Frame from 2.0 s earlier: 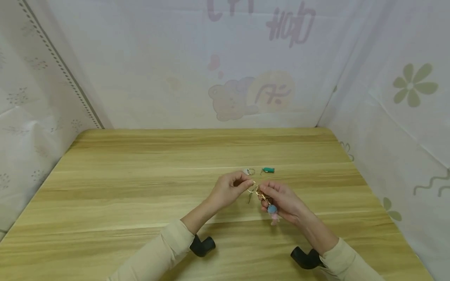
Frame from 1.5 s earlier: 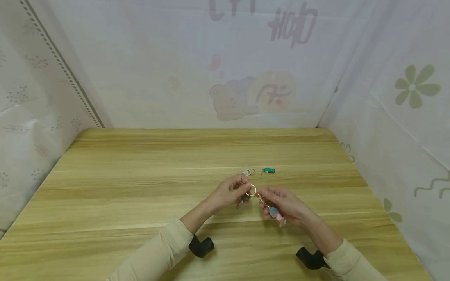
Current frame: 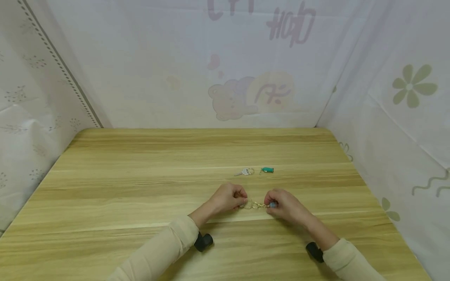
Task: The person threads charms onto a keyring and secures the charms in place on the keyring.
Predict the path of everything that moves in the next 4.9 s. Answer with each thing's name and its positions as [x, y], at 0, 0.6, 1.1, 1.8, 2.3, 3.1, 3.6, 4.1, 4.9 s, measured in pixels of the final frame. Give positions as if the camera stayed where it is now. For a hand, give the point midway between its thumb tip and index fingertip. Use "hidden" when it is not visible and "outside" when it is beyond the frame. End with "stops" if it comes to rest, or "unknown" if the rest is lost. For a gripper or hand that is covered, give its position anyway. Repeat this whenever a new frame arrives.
left hand: [241, 203] [241, 203] [238, 202] [228, 196] [226, 177] [237, 171] [243, 171] stops
right hand: [262, 210] [263, 208] [264, 208] [270, 202] [279, 182] [265, 173] [258, 173] stops

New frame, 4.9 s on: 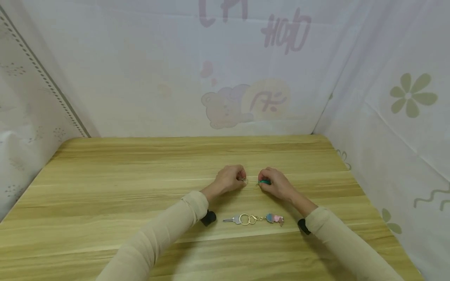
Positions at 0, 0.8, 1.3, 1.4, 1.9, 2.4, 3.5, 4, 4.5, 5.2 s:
silver key on small ring: [244, 181] [250, 182] [251, 184] [251, 184] [250, 188] [251, 186] [253, 185] [253, 188] stops
left hand: [239, 183] [245, 182] [247, 182] [247, 182] [247, 182] [246, 183] [249, 181] [250, 184] stops

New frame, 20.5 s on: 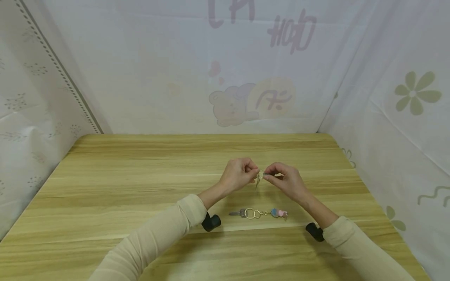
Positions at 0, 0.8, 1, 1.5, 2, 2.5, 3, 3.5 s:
silver key on small ring: [258, 180] [257, 178] [258, 178] [255, 178] [254, 178] [253, 182] [251, 186] [251, 188]
teal charm: [266, 175] [266, 175] [266, 176] [268, 177] [269, 179] [266, 183] [265, 186] [265, 187]
left hand: [253, 173] [253, 174] [252, 174] [252, 174] [251, 175] [249, 180] [248, 185] [248, 185]
right hand: [259, 177] [260, 178] [260, 178] [259, 179] [261, 181] [262, 185] [261, 188] [260, 189]

